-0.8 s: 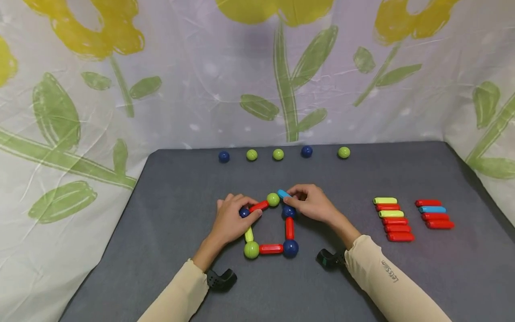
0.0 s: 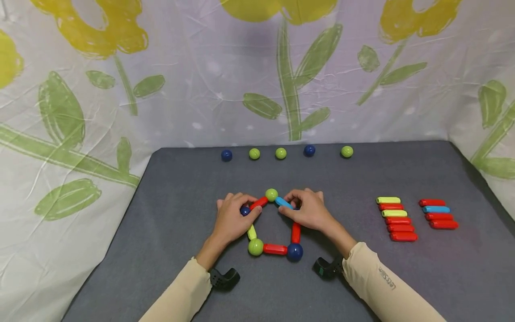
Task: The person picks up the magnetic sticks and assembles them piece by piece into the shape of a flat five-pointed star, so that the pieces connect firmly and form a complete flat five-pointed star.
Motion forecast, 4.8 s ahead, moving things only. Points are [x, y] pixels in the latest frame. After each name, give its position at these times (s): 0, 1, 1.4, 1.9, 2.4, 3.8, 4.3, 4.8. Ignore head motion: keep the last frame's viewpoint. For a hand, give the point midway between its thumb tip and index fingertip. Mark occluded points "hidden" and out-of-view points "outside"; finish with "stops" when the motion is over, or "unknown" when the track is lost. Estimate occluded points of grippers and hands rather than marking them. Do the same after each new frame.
magnetic stick-and-ball frame: [272, 225] [277, 223] [280, 223] stops
left hand: [254, 203] [263, 224] stops
right hand: [275, 205] [283, 227] [286, 227] [286, 228] [288, 223] [289, 225] [288, 224] [289, 219]

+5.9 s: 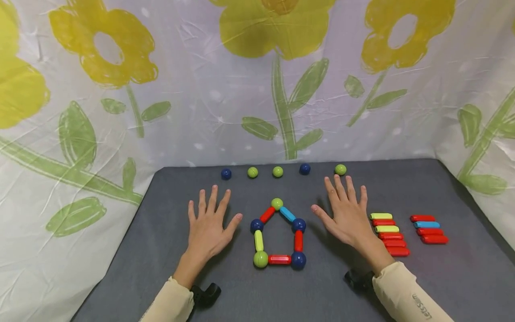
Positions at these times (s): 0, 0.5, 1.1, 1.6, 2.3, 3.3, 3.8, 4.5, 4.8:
magnetic stick-and-ball frame: [278, 235] [278, 235] [276, 232] [273, 227] [273, 227] [270, 221] stops
light blue magnetic stick: [287, 214] [287, 214] [287, 212] [287, 208] [288, 208] [282, 202] stops
yellow-green magnetic stick: [381, 216] [381, 216] [381, 216] [381, 215] [328, 224] [299, 243] stops
red magnetic stick: [384, 222] [384, 222] [384, 222] [384, 222] [384, 222] [384, 222] [384, 222] [370, 217] [333, 223]
left hand: [229, 202] [239, 229] [270, 251] [262, 248] [275, 248] stops

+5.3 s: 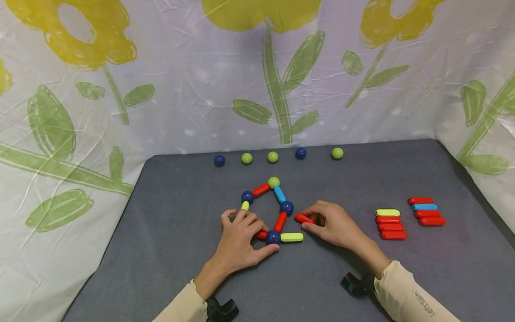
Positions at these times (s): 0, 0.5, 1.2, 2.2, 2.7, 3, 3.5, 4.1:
magnetic stick-and-ball frame: [266, 211] [265, 212] [262, 207] [256, 206] [250, 204] stops
light blue magnetic stick: [279, 194] [279, 195] [280, 192] [272, 191] [265, 188] stops
yellow-green magnetic stick: [291, 237] [292, 237] [284, 235] [276, 233] [273, 229] stops
red magnetic stick: [304, 219] [300, 219] [294, 219] [286, 218] [280, 214] stops
green magnetic ball: [337, 153] [337, 153] [337, 153] [337, 153] [337, 153] [326, 158] [313, 176] [296, 224]
left hand: [267, 240] [267, 239] [265, 229] [267, 232] [264, 229] stops
right hand: [296, 220] [292, 220] [291, 215] [307, 187] [328, 153] [319, 156] [306, 174] [287, 224]

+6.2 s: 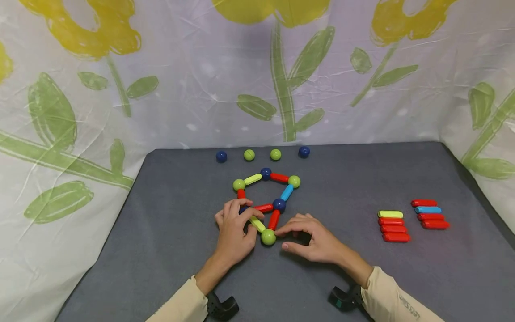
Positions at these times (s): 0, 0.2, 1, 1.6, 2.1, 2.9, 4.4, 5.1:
red magnetic stick: [274, 219] [277, 218] [272, 217] [271, 217] [271, 217] [265, 217] [258, 218] [258, 219]
green magnetic ball: [268, 237] [272, 235] [263, 232] [262, 232] [262, 232] [256, 231] [248, 230] [248, 231]
yellow-green magnetic stick: [391, 214] [391, 214] [369, 212] [350, 210] [296, 210] [291, 209] [284, 214] [284, 214]
red magnetic stick: [392, 221] [392, 221] [392, 221] [392, 221] [392, 221] hidden [298, 199] [298, 203]
left hand: [253, 221] [261, 221] [262, 224] [266, 224] [264, 228] [258, 224] [253, 220] [254, 220]
right hand: [273, 239] [285, 233] [356, 202] [338, 212] [289, 212] [344, 212] [290, 200] [314, 180]

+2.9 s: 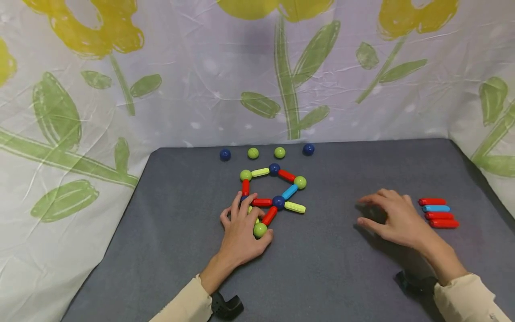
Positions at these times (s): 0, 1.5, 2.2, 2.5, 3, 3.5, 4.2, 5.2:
magnetic stick-and-ball frame: [270, 191] [268, 193] [268, 194] [268, 194] [268, 194] [262, 193] [259, 192] [265, 193]
light blue magnetic stick: [290, 191] [285, 196] [285, 196] [285, 196] [285, 196] [279, 194] [277, 193] [282, 194]
red magnetic stick: [270, 216] [262, 217] [262, 218] [262, 218] [262, 218] [258, 216] [256, 216] [262, 218]
green magnetic ball: [260, 230] [252, 229] [252, 230] [252, 230] [252, 230] [250, 229] [248, 229] [254, 230]
yellow-green magnetic stick: [295, 207] [289, 213] [289, 213] [289, 213] [289, 213] [284, 210] [282, 209] [288, 209]
dark blue magnetic ball: [308, 149] [308, 149] [308, 149] [308, 149] [307, 155] [307, 172] [310, 209] [305, 214]
left hand: [262, 223] [257, 219] [258, 219] [257, 219] [257, 219] [253, 215] [252, 210] [257, 212]
right hand: [349, 211] [294, 199] [319, 179] [308, 156] [297, 153] [298, 170] [302, 209] [284, 211]

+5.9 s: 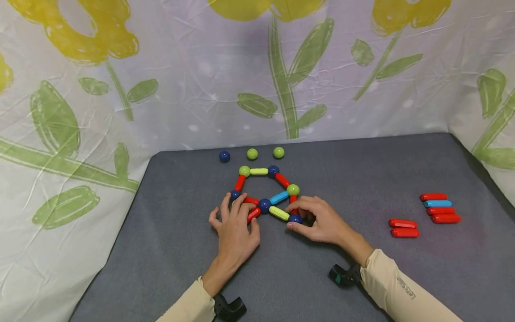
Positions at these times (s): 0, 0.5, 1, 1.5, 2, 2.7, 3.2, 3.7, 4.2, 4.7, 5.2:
light blue magnetic stick: [279, 198] [282, 200] [276, 208] [274, 213] [272, 214] [265, 210] stops
red magnetic stick: [254, 214] [254, 210] [244, 208] [234, 206] stops
green magnetic ball: [244, 224] [235, 218] [225, 212] [219, 205] stops
yellow-green magnetic stick: [279, 213] [277, 216] [267, 221] hidden hidden hidden hidden hidden hidden hidden hidden
red magnetic stick: [294, 204] [294, 211] [285, 221] [272, 227] [269, 227] stops
dark blue magnetic ball: [295, 221] [290, 229] [275, 238] [261, 238] stops
red magnetic stick: [403, 224] [403, 224] [403, 224] [403, 224] [403, 224] [340, 198] [323, 175] [322, 176] [322, 176] [322, 175] [312, 189]
red magnetic stick: [405, 233] [405, 233] [405, 233] [405, 233] [405, 233] [341, 204] [327, 182] [317, 193] [299, 215] stops
left hand: [249, 213] [248, 209] [260, 209] [269, 220] stops
right hand: [280, 218] [294, 195] [287, 207] [284, 215] [357, 219] [333, 202] [318, 179] [307, 195] [288, 217] [315, 176] [304, 190]

